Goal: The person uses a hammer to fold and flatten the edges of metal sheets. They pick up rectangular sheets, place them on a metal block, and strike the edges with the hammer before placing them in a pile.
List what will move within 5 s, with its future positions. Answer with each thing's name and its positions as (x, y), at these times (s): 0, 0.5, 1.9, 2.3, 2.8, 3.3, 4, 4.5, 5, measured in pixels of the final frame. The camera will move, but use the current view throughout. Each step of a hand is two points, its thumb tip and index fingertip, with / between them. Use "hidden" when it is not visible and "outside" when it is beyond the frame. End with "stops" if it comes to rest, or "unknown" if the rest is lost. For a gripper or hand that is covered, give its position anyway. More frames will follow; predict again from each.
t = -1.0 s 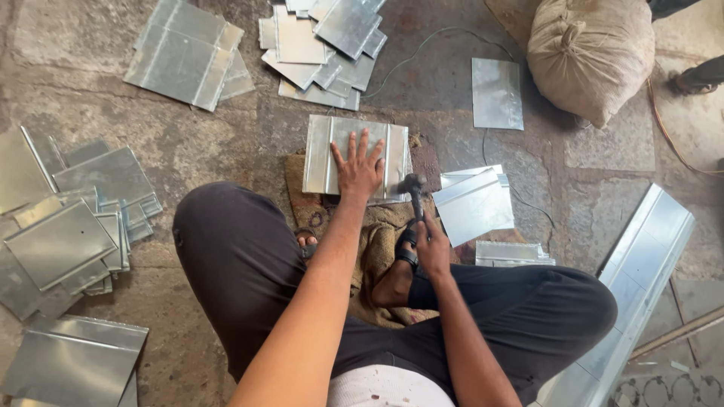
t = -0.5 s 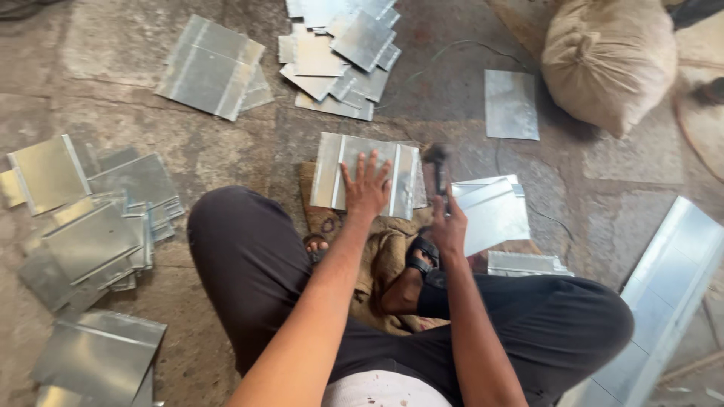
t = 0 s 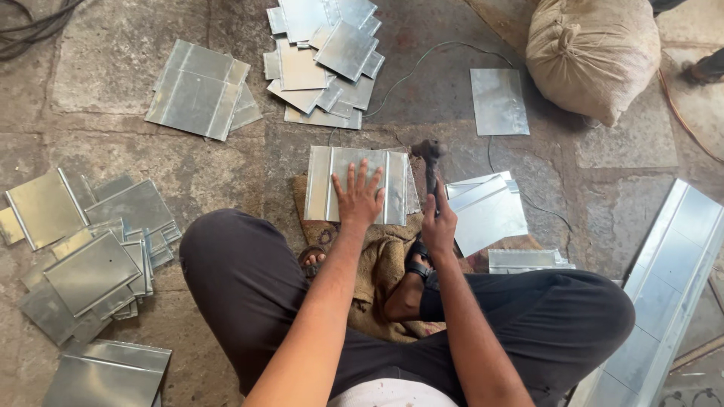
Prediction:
dark hammer: (431, 170) (413, 194) (411, 229) (427, 209) (457, 222) (638, 252) (627, 217) (440, 176) (417, 214)
left hand: (384, 185)/(381, 161) (384, 180)/(379, 158) (370, 175)/(368, 149) (369, 166)/(365, 140) stops
right hand: (430, 189)/(440, 170) (416, 208)/(422, 190) (409, 257)/(408, 265) (435, 253)/(428, 269) (448, 257)/(439, 265) (502, 273)/(477, 263) (504, 256)/(481, 248) (454, 224)/(443, 245) (435, 248)/(429, 263)

